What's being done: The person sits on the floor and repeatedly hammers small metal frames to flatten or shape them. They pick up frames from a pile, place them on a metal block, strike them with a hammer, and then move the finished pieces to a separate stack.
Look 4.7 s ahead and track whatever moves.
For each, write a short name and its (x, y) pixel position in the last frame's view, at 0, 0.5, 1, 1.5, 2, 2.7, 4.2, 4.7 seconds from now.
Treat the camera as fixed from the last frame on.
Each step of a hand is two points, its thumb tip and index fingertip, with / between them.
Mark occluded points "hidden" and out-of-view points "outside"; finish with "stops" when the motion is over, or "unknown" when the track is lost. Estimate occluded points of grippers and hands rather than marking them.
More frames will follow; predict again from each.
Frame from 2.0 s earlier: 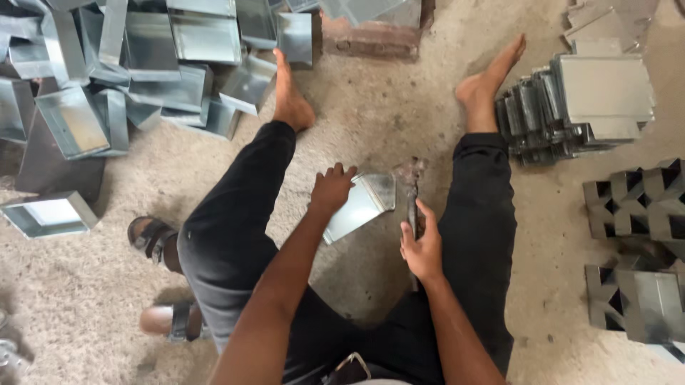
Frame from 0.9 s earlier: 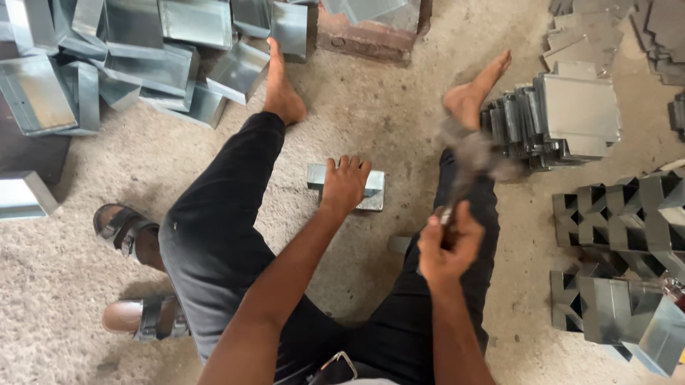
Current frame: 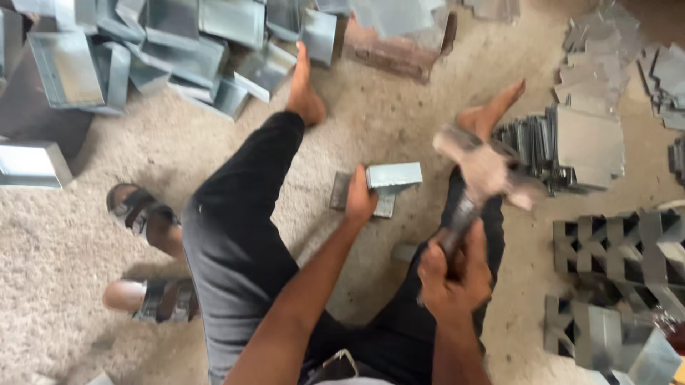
hammer: (467, 209) (420, 187) (391, 202) (469, 198) (445, 206) (401, 234) (481, 279) (423, 224)
galvanized sheet-metal box frame: (392, 180) (390, 187) (395, 187) (361, 191) (358, 192) (351, 191) (387, 187) (382, 187)
left hand: (371, 190)/(368, 175) (373, 195)/(371, 178) (375, 192)/(371, 179) (372, 183)/(376, 174) (367, 185)/(370, 180) (368, 183)/(365, 165) (359, 180)/(361, 190) (358, 182)/(361, 186)
right hand: (436, 250)/(474, 220) (411, 228)/(429, 197) (392, 232)/(397, 202) (447, 233)/(476, 211) (431, 229)/(453, 206) (396, 245)/(406, 223) (431, 278)/(455, 278) (413, 253)/(432, 226)

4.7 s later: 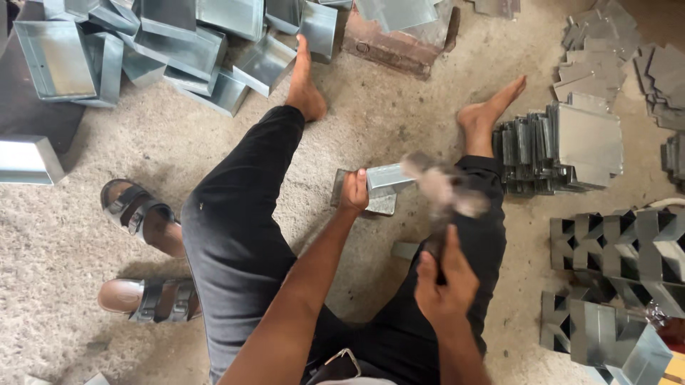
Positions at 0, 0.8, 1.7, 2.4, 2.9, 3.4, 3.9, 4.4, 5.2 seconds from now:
hammer: (439, 222) (419, 224) (397, 217) (417, 208) (411, 219) (411, 222) (393, 229) (383, 233) (396, 224)
galvanized sheet-metal box frame: (387, 179) (348, 194) (356, 191) (354, 190) (353, 188) (343, 185) (375, 167) (373, 208) (373, 172)
left hand: (363, 172)/(365, 177) (369, 181)/(359, 159) (340, 180)/(344, 153) (337, 179)/(337, 157) (334, 181)/(335, 160) (341, 165)/(323, 139) (381, 169)/(402, 144) (383, 182)/(401, 158) (363, 158)/(379, 141)
right hand: (427, 252)/(449, 225) (405, 239)/(425, 218) (393, 228)/(407, 203) (405, 229)/(424, 209) (402, 229)/(415, 213) (403, 230)/(417, 213) (384, 234)/(384, 231) (375, 233)/(378, 240) (389, 231)/(389, 237)

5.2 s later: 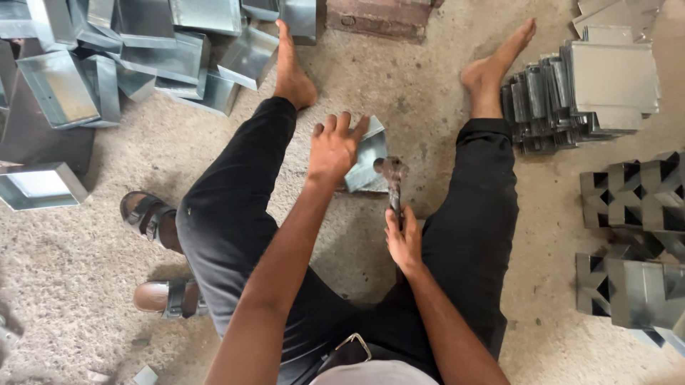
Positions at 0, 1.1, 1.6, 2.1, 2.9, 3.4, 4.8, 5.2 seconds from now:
hammer: (395, 203) (389, 195) (383, 199) (381, 202) (388, 201) (407, 215) (383, 192) (384, 187)
galvanized sheet-metal box frame: (362, 153) (380, 162) (380, 161) (379, 164) (377, 167) (349, 158) (387, 155) (386, 154)
left hand: (350, 140)/(364, 119) (389, 162)/(407, 131) (386, 166)/(403, 142) (385, 167)/(401, 144) (384, 172)/(398, 146) (332, 138)/(326, 112) (367, 159)/(388, 138) (367, 159)/(387, 136)
right hand: (387, 211)/(390, 217) (381, 199)/(386, 203) (376, 201)/(382, 205) (374, 202)/(381, 205) (378, 196)/(384, 204) (404, 217)/(400, 229) (386, 190)/(385, 201) (385, 191)/(385, 201)

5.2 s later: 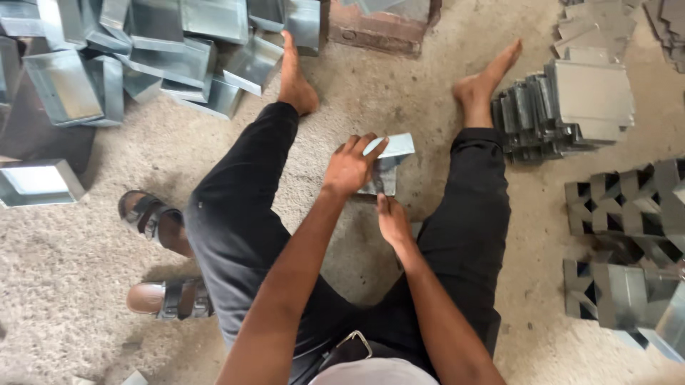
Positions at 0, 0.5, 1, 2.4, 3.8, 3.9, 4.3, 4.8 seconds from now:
hammer: (381, 192) (379, 196) (391, 207) (405, 222) (398, 234) (398, 234) (398, 234) (372, 263)
galvanized sheet-metal box frame: (385, 156) (374, 157) (378, 158) (259, 115) hidden hidden hidden hidden
galvanized sheet-metal box frame: (668, 323) (668, 323) (668, 323) (668, 323) outside outside (479, 106) (361, 170)
left hand: (368, 160)/(387, 139) (358, 163)/(376, 140) (353, 159)/(372, 126) (241, 99)/(245, 90) (340, 162)/(338, 153) (352, 159)/(349, 150) (363, 144)/(367, 143) (335, 174)/(340, 158)
right hand: (383, 194)/(382, 206) (384, 192)/(378, 210) (383, 211)/(389, 226) (401, 227)/(408, 215) (669, 305)/(674, 296) (664, 272)/(677, 263) (406, 176)/(403, 164) (359, 264)/(374, 257)

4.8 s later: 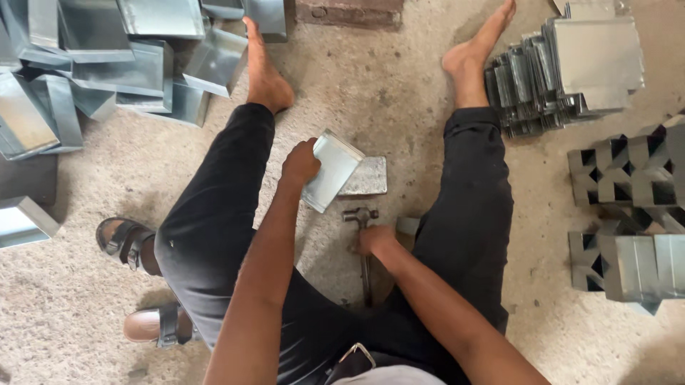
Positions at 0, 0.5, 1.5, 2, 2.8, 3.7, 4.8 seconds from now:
hammer: (364, 246) (359, 235) (372, 190) (410, 188) (415, 160) (397, 174) (432, 177)
galvanized sheet-metal box frame: (331, 171) (327, 177) (353, 153) (334, 157) (330, 170) (370, 159) (339, 182)
left hand: (313, 159)/(317, 140) (318, 162)/(330, 146) (338, 162)/(337, 145) (342, 153)/(343, 135) (348, 155)/(348, 151) (362, 166)/(356, 152) (344, 156)/(350, 149)
right hand: (351, 250)/(366, 239) (349, 235)/(363, 234) (364, 203)/(370, 186) (404, 205)/(410, 184) (410, 176)/(414, 157) (380, 194)/(386, 157) (419, 188)/(437, 160)

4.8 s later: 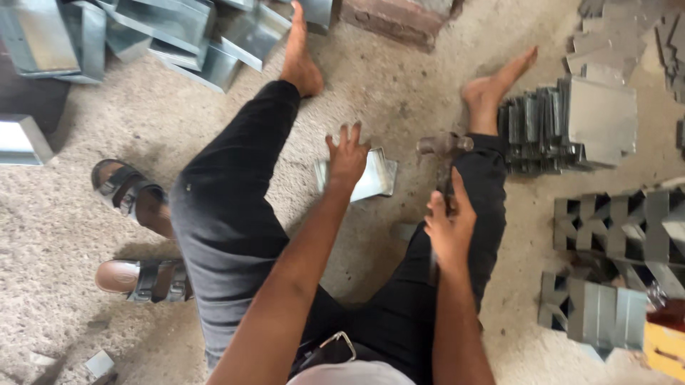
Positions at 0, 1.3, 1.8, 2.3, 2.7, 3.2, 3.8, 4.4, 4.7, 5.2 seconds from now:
hammer: (442, 187) (394, 195) (395, 204) (405, 204) (419, 191) (412, 192) (530, 260) (438, 211) (405, 192) (426, 191)
galvanized sheet-metal box frame: (355, 175) (350, 140) (345, 143) (352, 141) (341, 149) (366, 156) (393, 144) (391, 150) (391, 142) (342, 143)
left hand: (357, 155)/(364, 150) (332, 141)/(324, 112) (329, 145)/(318, 123) (339, 164)/(341, 158) (361, 171)/(357, 168) (373, 145)/(360, 150) (363, 157)/(361, 164) (362, 151)/(367, 159) (360, 152)/(362, 156) (365, 158)/(363, 154)
right hand: (432, 194)/(451, 172) (385, 207)/(398, 186) (388, 205)/(399, 190) (399, 203)/(412, 187) (410, 197)/(429, 177) (407, 199)/(424, 181) (478, 283)/(499, 270) (415, 222)/(424, 199) (398, 215)/(411, 195) (415, 199)/(429, 185)

